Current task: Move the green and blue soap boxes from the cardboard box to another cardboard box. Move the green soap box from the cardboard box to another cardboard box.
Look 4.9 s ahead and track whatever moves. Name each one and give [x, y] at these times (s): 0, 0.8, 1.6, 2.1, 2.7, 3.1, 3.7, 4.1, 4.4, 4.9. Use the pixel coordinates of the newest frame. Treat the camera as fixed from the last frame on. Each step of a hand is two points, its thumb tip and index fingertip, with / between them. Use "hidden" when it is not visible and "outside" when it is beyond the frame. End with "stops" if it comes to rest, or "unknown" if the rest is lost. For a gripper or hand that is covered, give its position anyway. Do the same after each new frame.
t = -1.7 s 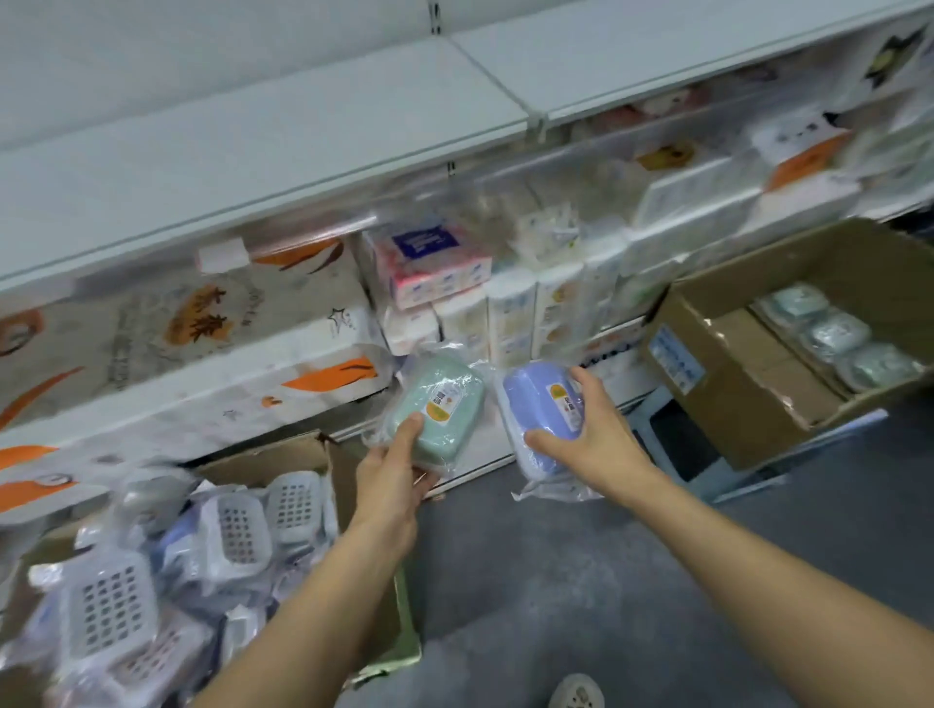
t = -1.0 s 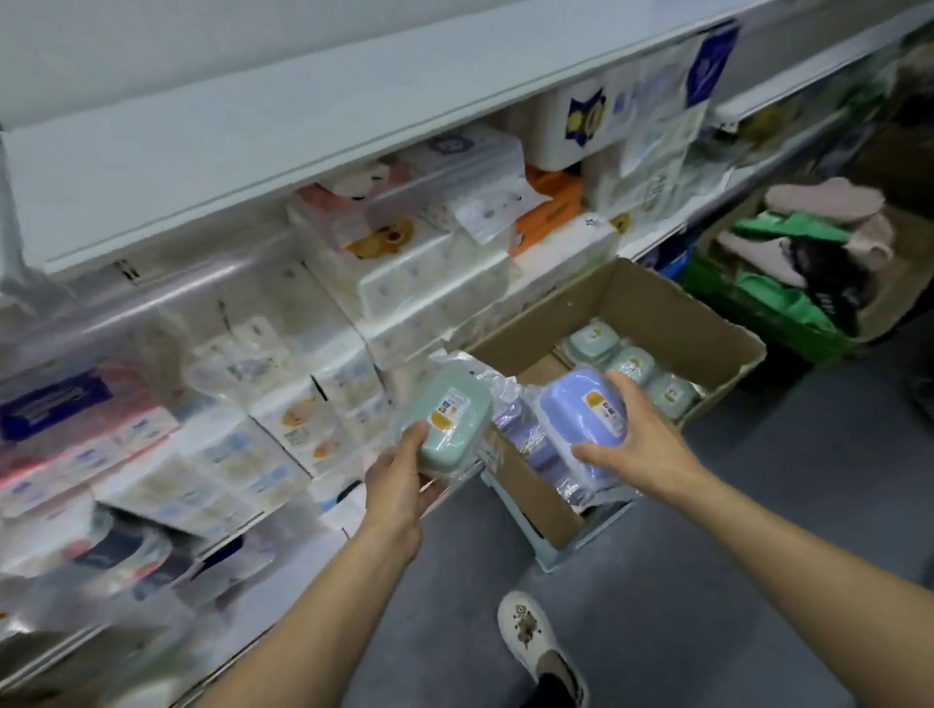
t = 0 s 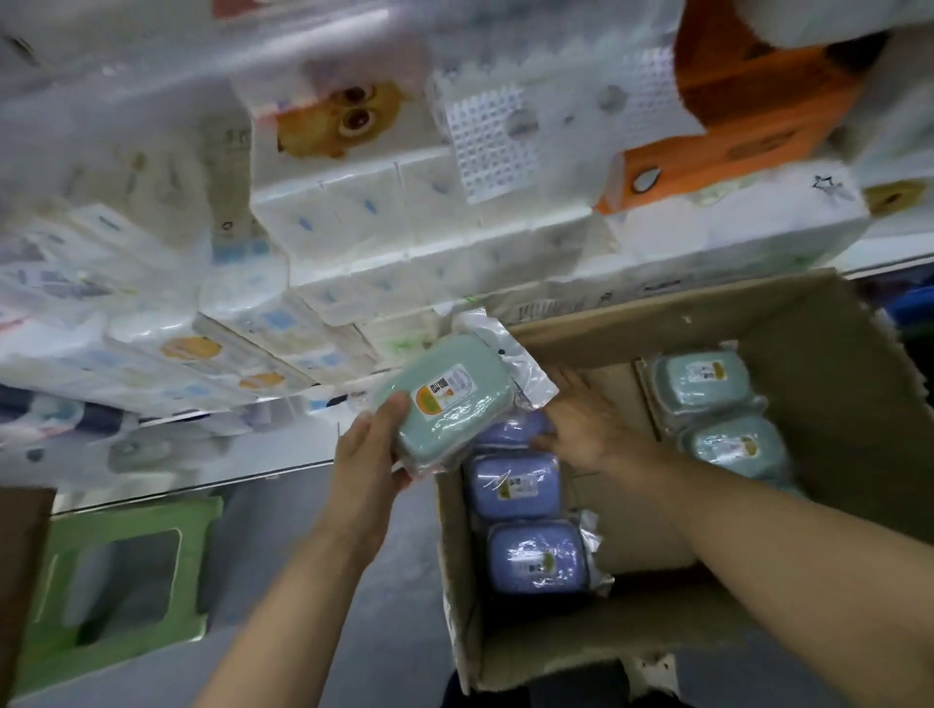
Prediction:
green soap box: [447, 397] [731, 369] [728, 377] stops
left hand: [405, 397]/[428, 398] [706, 351]/[684, 355] [811, 368]/[706, 293] outside outside outside outside outside outside outside
right hand: [531, 437]/[522, 365] [885, 365]/[867, 311] [920, 360]/[906, 275] outside/[104, 478] outside outside outside outside outside outside

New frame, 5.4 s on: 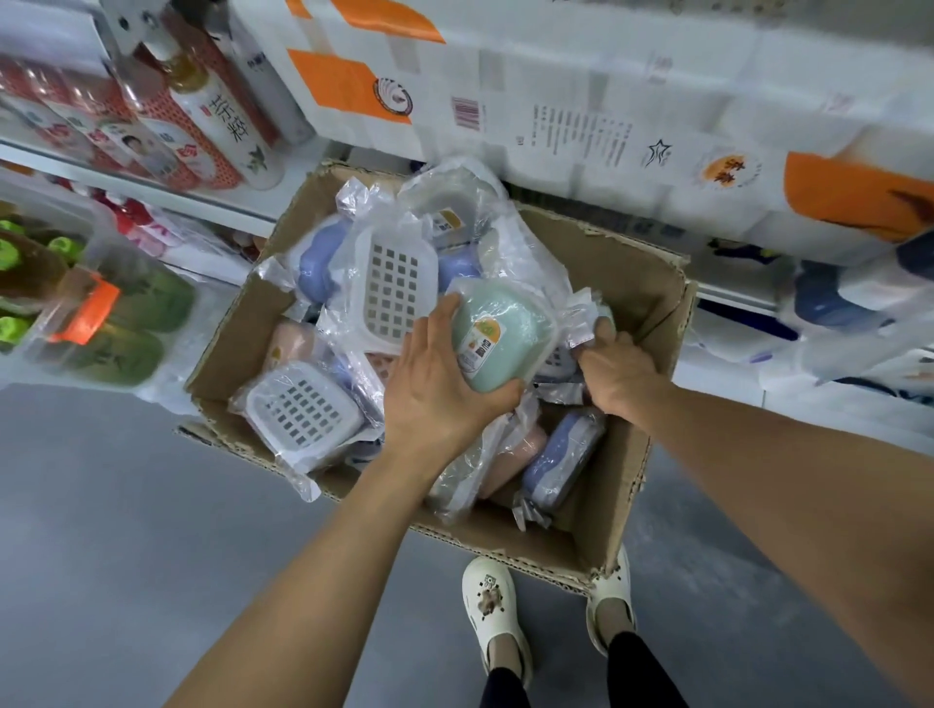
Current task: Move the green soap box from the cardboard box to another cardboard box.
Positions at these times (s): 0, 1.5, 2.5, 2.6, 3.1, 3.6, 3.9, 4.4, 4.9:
green soap box: [498, 334] [392, 380] outside hidden hidden outside outside outside outside
green soap box: [591, 321] [484, 386] outside outside outside outside outside outside outside
left hand: [522, 383]/[456, 293] [440, 402]/[364, 346] outside outside outside outside outside outside outside
right hand: [600, 378]/[583, 352] [443, 380]/[498, 335] outside unknown

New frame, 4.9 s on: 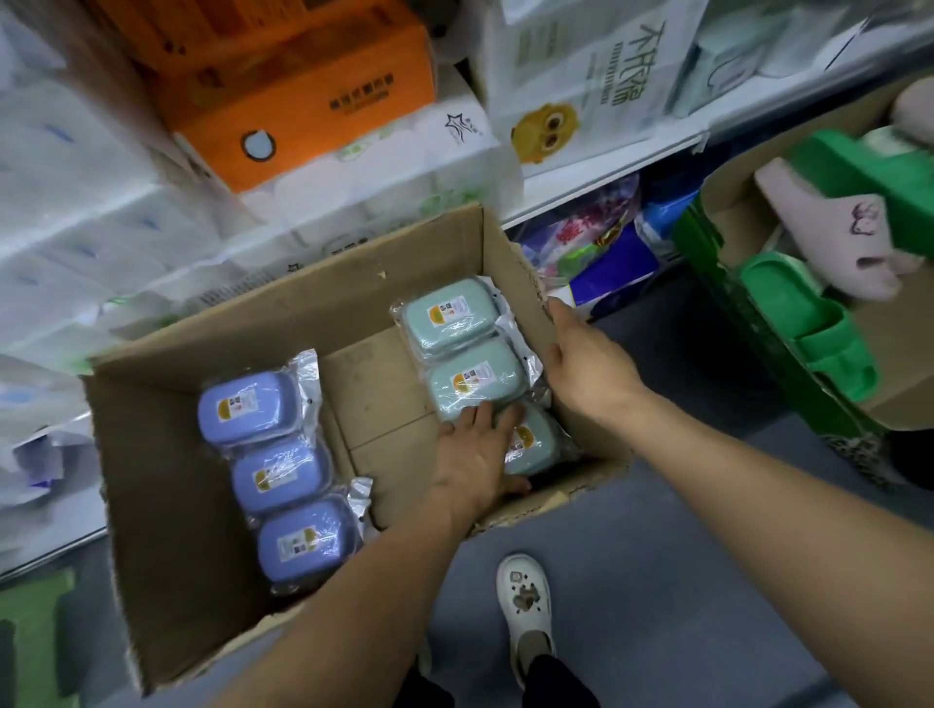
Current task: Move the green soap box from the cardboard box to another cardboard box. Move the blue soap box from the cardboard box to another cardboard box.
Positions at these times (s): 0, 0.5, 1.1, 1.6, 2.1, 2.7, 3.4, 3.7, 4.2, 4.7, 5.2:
green soap box: [525, 439] [503, 452] stops
left hand: [528, 481]/[517, 405] [341, 423]/[286, 368] unknown
right hand: [556, 344]/[549, 314] [415, 331]/[415, 243] unknown

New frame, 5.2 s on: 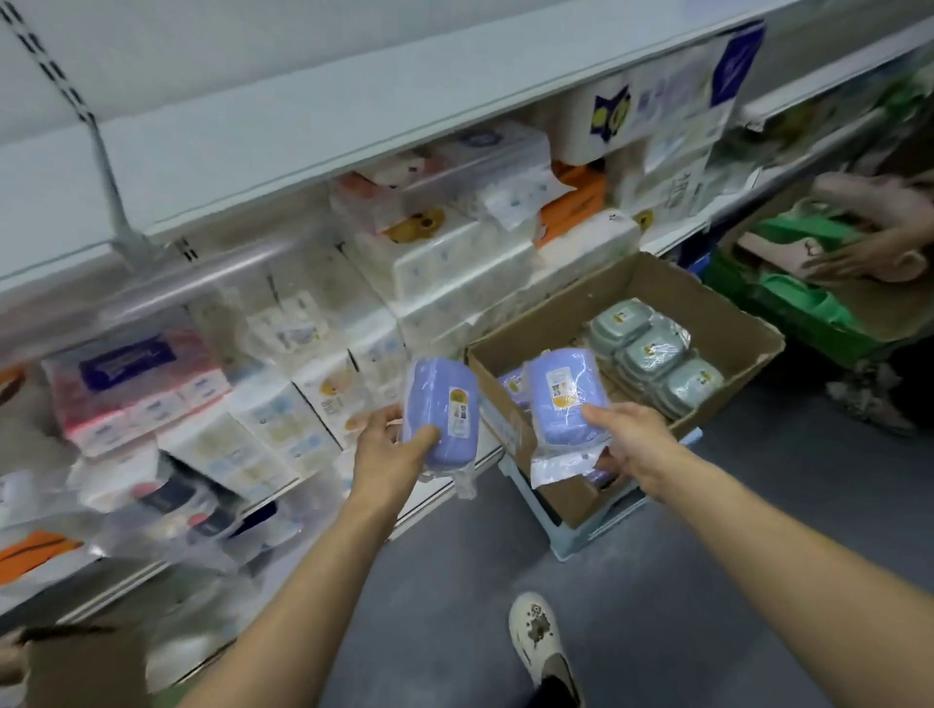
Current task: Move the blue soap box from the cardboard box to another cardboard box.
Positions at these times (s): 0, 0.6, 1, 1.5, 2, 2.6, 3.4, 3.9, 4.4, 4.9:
blue soap box: [442, 413] [490, 372] [511, 377] [600, 392] [589, 454] stops
blue soap box: [566, 397] [555, 422] stops
left hand: [434, 426]/[414, 410] [479, 385]/[478, 388] [498, 393]/[501, 392] [547, 386]/[554, 394] [580, 438]/[549, 413] [513, 437]/[447, 436] outside outside outside outside
right hand: [578, 414]/[589, 417] [565, 410]/[556, 396] [561, 402]/[555, 363] [623, 408]/[568, 376] [616, 470]/[573, 437] [516, 411]/[480, 376] outside outside outside outside

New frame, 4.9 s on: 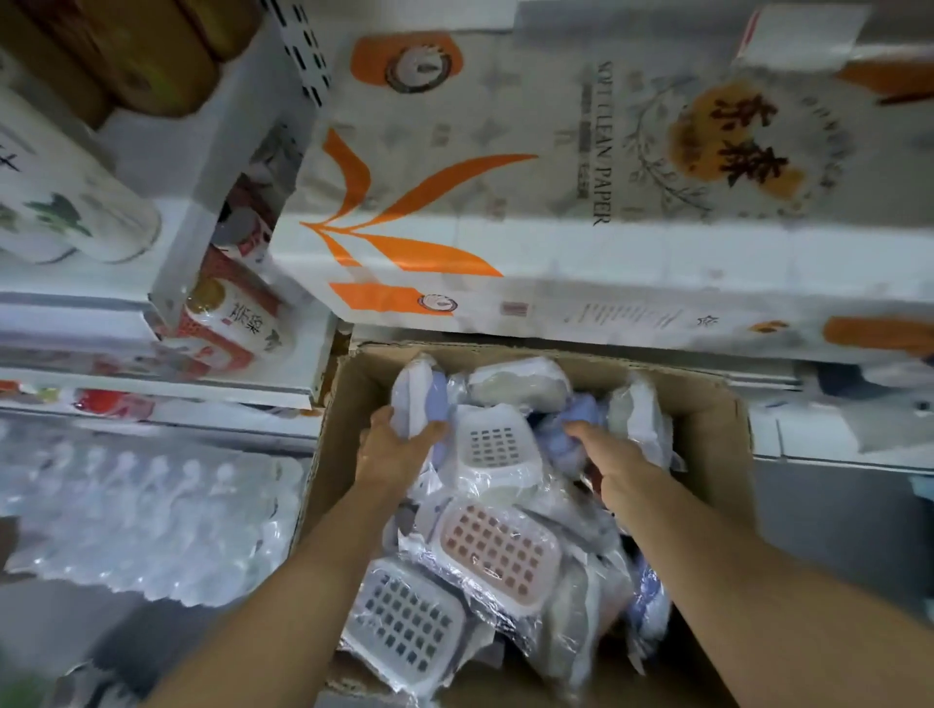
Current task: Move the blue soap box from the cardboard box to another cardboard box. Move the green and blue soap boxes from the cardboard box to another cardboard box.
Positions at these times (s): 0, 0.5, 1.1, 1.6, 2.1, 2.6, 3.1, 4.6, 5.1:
blue soap box: [422, 409] [496, 384] outside outside outside outside outside outside outside
blue soap box: [571, 431] [655, 424] outside outside outside outside outside stops
left hand: [442, 422]/[393, 409] [534, 416]/[478, 376] outside outside outside outside outside unknown
right hand: [558, 429]/[574, 450] [676, 428]/[676, 428] outside outside outside outside outside unknown

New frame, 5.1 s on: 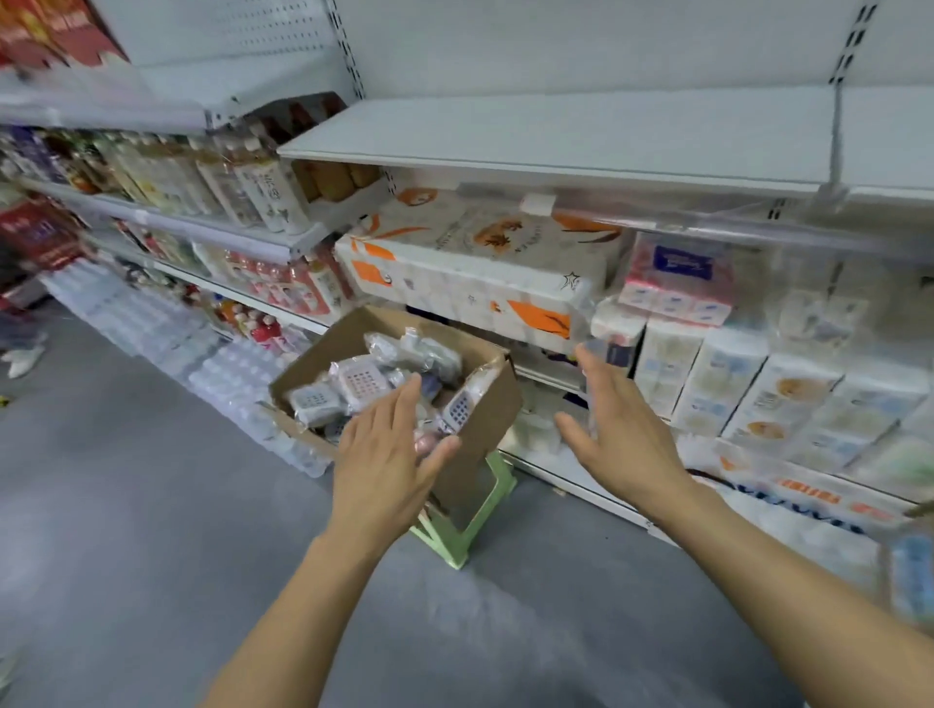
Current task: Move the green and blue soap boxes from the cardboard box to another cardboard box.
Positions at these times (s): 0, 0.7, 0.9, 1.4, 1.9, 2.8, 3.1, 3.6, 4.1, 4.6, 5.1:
green soap box: hidden [349, 350] [349, 350] [357, 341] [368, 363] [337, 327] [363, 316] [523, 358] [878, 491] outside outside
blue soap box: hidden [429, 372] [436, 378] [463, 390] [458, 397] [432, 373] [415, 337] [590, 394] outside outside outside
left hand: [457, 434]/[417, 379] [361, 351]/[353, 338] [368, 349]/[360, 331] [357, 341]/[356, 336] [377, 375]/[356, 375] [347, 335]/[333, 333] [366, 336]/[358, 322] [539, 401]/[518, 364] [889, 553]/[845, 467] outside outside
right hand: [558, 410]/[577, 341] [426, 364]/[433, 349] [429, 375]/[435, 364] [442, 403]/[446, 403] [449, 409]/[454, 401] [440, 387]/[437, 381] [432, 358]/[424, 345] [615, 379]/[602, 391] outside outside outside

